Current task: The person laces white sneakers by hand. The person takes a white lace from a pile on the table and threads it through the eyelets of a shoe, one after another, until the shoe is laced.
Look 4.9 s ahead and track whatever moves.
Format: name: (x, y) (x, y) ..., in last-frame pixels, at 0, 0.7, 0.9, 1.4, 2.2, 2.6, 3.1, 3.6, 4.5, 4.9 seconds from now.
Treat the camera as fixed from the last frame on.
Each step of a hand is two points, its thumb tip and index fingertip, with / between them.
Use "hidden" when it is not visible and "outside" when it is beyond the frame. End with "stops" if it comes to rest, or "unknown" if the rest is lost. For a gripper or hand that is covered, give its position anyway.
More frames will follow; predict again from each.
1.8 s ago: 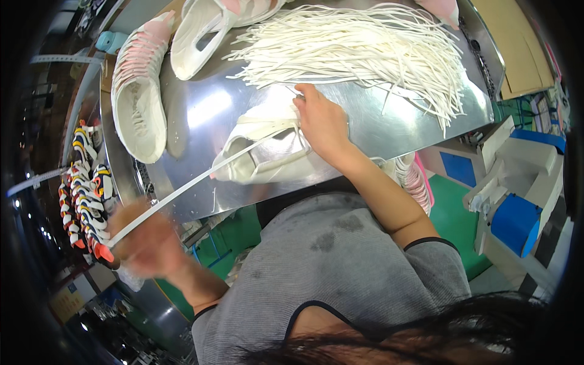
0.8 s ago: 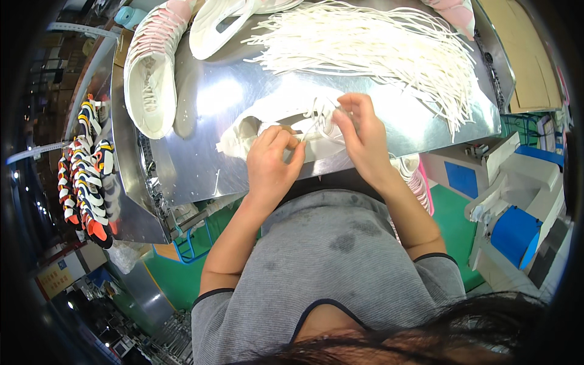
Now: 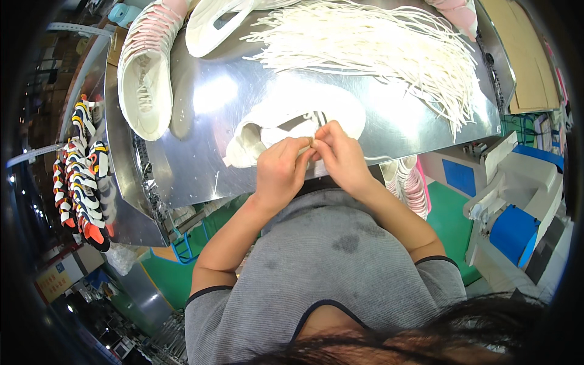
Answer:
white and pink sneaker upper: (294, 125) (299, 143) (296, 148) (290, 148) (298, 146) (301, 142) (301, 137) (287, 133) (290, 102) (299, 104)
white shoelace: (318, 123) (317, 139) (314, 145) (312, 153) (314, 153) (299, 143) (323, 139) (302, 137) (319, 135) (321, 144)
small metal lacing hook: (349, 105) (349, 98) (326, 108) (323, 130) (328, 144) (335, 130) (343, 116) (320, 158) (330, 169) (336, 175)
left hand: (310, 152)/(304, 144) (307, 166)/(301, 158) (308, 165)/(279, 124) (298, 142)/(281, 116) (305, 145)/(286, 119) (292, 141)/(283, 112) (296, 145)/(286, 114) (289, 159)/(277, 139) (295, 136)/(291, 127) (305, 138)/(308, 121)
right hand: (315, 143)/(320, 143) (326, 112)/(323, 101) (308, 111)/(306, 102) (305, 138)/(304, 129) (327, 147)/(331, 142) (306, 137)/(308, 129) (335, 119)/(341, 116) (317, 162)/(321, 151) (327, 146)/(311, 157) (331, 171)/(314, 170)

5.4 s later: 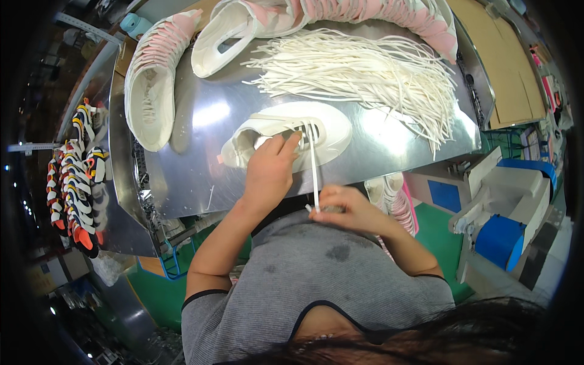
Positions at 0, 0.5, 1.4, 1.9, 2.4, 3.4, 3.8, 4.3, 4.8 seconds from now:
white and pink sneaker upper: (287, 132) (284, 134) (288, 132) (289, 141) (280, 153) (277, 161) (276, 164) (277, 158) (279, 165)
white shoelace: (314, 167) (306, 132) (308, 135) (316, 152) (300, 169) (291, 164) stops
small metal lacing hook: (330, 209) (324, 137) (329, 157) hidden hidden (322, 153) (305, 140) (307, 153) (320, 144)
left hand: (293, 154)/(297, 135) (300, 155)/(297, 135) (305, 150)/(295, 146) (306, 166)/(301, 161) (290, 174)/(290, 172) (277, 154)/(264, 133) (290, 155)/(273, 136) (287, 157)/(274, 136) (282, 164)/(272, 138)
right hand: (314, 211)/(313, 206) (309, 139)/(307, 128) (325, 159)/(330, 154) (318, 162)/(323, 155) (304, 161)/(300, 151) (299, 172)/(294, 172) (292, 149)/(291, 142) (305, 158)/(309, 152) (312, 153)/(310, 144)

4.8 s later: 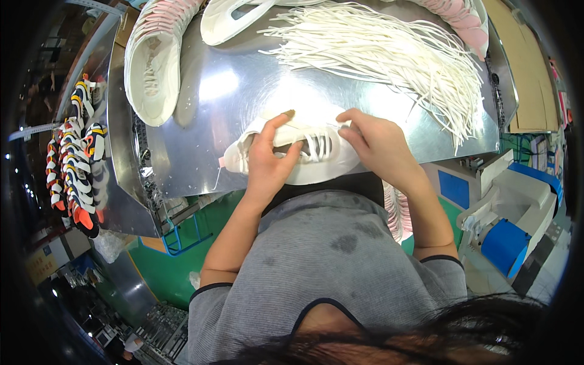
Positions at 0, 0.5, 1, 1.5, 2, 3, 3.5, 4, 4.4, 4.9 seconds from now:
white and pink sneaker upper: (297, 146) (304, 136) (309, 131) (308, 130) (307, 131) (313, 145) (313, 148) (299, 139) (154, 97) (139, 83)
white shoelace: (316, 146) (312, 140) (312, 148) (321, 135) (320, 131) (319, 155) (324, 151) (325, 128) (225, 99) (133, 84)
small metal lacing hook: (345, 126) (343, 136) (342, 145) (340, 154) (337, 146) (336, 153) (338, 152) (339, 151) (342, 115) (315, 61)
left hand: (300, 145)/(290, 115) (312, 145)/(303, 115) (304, 119)/(299, 100) (303, 162)/(300, 145) (310, 155)/(303, 144) (305, 168)/(313, 163) (295, 164)/(308, 159) (272, 182)/(258, 155) (176, 86)/(153, 80) (199, 64)/(180, 51)
right hand: (335, 136)/(333, 125) (328, 147)/(323, 138) (317, 178)/(312, 173) (325, 159)/(325, 159) (326, 151)/(329, 141) (328, 157)/(327, 145) (332, 171)/(326, 166) (329, 162)/(328, 152) (324, 115)/(325, 112) (315, 65)/(308, 56)

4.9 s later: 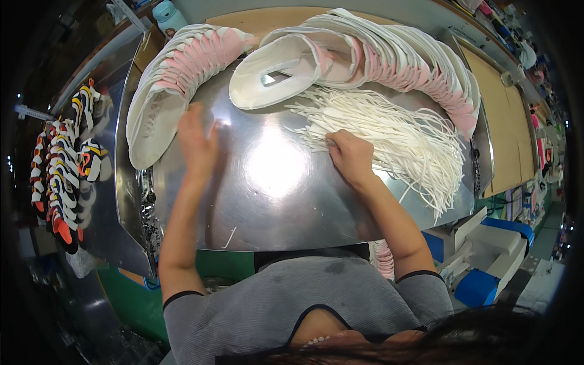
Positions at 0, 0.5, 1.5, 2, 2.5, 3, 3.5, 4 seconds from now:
white and pink sneaker upper: (278, 73) (271, 97) (270, 196) (276, 199) (276, 209) (278, 209) (274, 212) (264, 205)
white shoelace: hidden (345, 200) (312, 223) (314, 224) (323, 236) (316, 231) (316, 249) (316, 249)
small metal lacing hook: (330, 143) (379, 220) (317, 200) (316, 194) (319, 205) (319, 203) (346, 190) (325, 182)
left hand: (220, 122)/(204, 103) (260, 127)/(260, 113) (281, 191)/(288, 186) (280, 194)/(293, 190) (293, 203)/(295, 192) (298, 207)/(296, 196) (287, 218)/(290, 212) (281, 211)/(279, 199)
right hand: (329, 146)/(325, 138) (355, 238)/(353, 234) (303, 203)/(309, 186) (303, 199)/(311, 182) (305, 210)/(315, 195) (316, 205)/(319, 199) (328, 207)/(332, 181) (300, 199)/(314, 175)

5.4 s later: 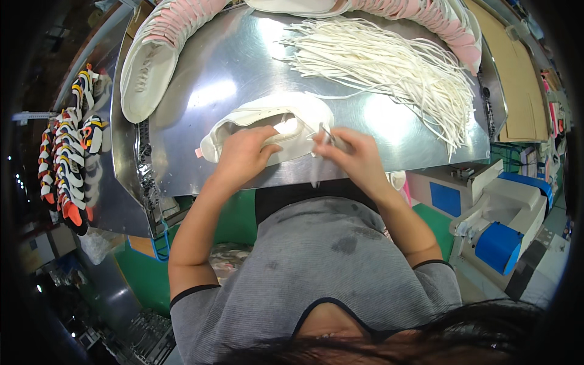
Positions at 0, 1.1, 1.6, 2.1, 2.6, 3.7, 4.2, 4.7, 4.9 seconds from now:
white and pink sneaker upper: (269, 128) (273, 129) (272, 133) (266, 135) (275, 139) (305, 129) (316, 132) (314, 127) (313, 128)
white shoelace: (318, 155) (298, 132) (295, 139) (301, 164) (304, 165) (302, 129) (218, 136) (347, 145) (342, 139)
small metal lacing hook: (338, 141) (317, 143) (303, 137) (341, 113) (340, 122) (366, 119) (374, 127) (380, 125) (353, 124)
left hand: (278, 151)/(276, 138) (289, 126)/(281, 132) (283, 149)/(286, 139) (283, 149)/(286, 148) (284, 140)/(285, 138) (246, 129)/(247, 131) (106, 139)/(104, 136) (325, 133)/(324, 126) (324, 130)/(324, 118)
right hand: (318, 151)/(315, 143) (309, 143)/(314, 140) (304, 149)/(311, 138) (314, 126)/(331, 111) (319, 126)/(335, 122) (351, 120)/(363, 121) (360, 128)/(369, 128) (361, 123)/(358, 119) (337, 129)/(332, 125)

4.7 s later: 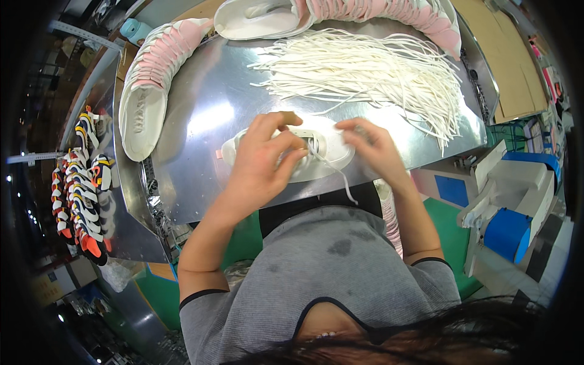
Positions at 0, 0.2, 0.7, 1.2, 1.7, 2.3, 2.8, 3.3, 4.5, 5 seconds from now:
white and pink sneaker upper: (292, 149) (291, 150) (284, 158) (288, 154) (293, 155) (287, 156) (285, 158) (288, 158) (294, 151) (298, 152)
white shoelace: (324, 162) (322, 155) (311, 157) (314, 152) (315, 165) (312, 161) (219, 162) (305, 165) (312, 155) (296, 165)
small metal lacing hook: (360, 135) (332, 138) (324, 140) (323, 146) (317, 138) (309, 128) (315, 118) (315, 116) (318, 169) (315, 167)
left hand: (301, 154)/(299, 148) (302, 151)/(299, 139) (293, 139)/(296, 151) (301, 146)/(297, 143) (305, 154)/(302, 147) (302, 151)/(297, 137) (115, 199)/(118, 207) (290, 184)/(287, 180) (302, 174)/(297, 165) (306, 182)/(298, 171)
right hand: (339, 136)/(337, 132) (317, 146)/(312, 142) (310, 145)/(315, 129) (310, 153)/(317, 139) (319, 150)/(322, 148) (309, 130)/(308, 124) (313, 121)/(316, 112) (313, 119)/(316, 109) (319, 171)/(321, 164) (313, 170)/(311, 161)

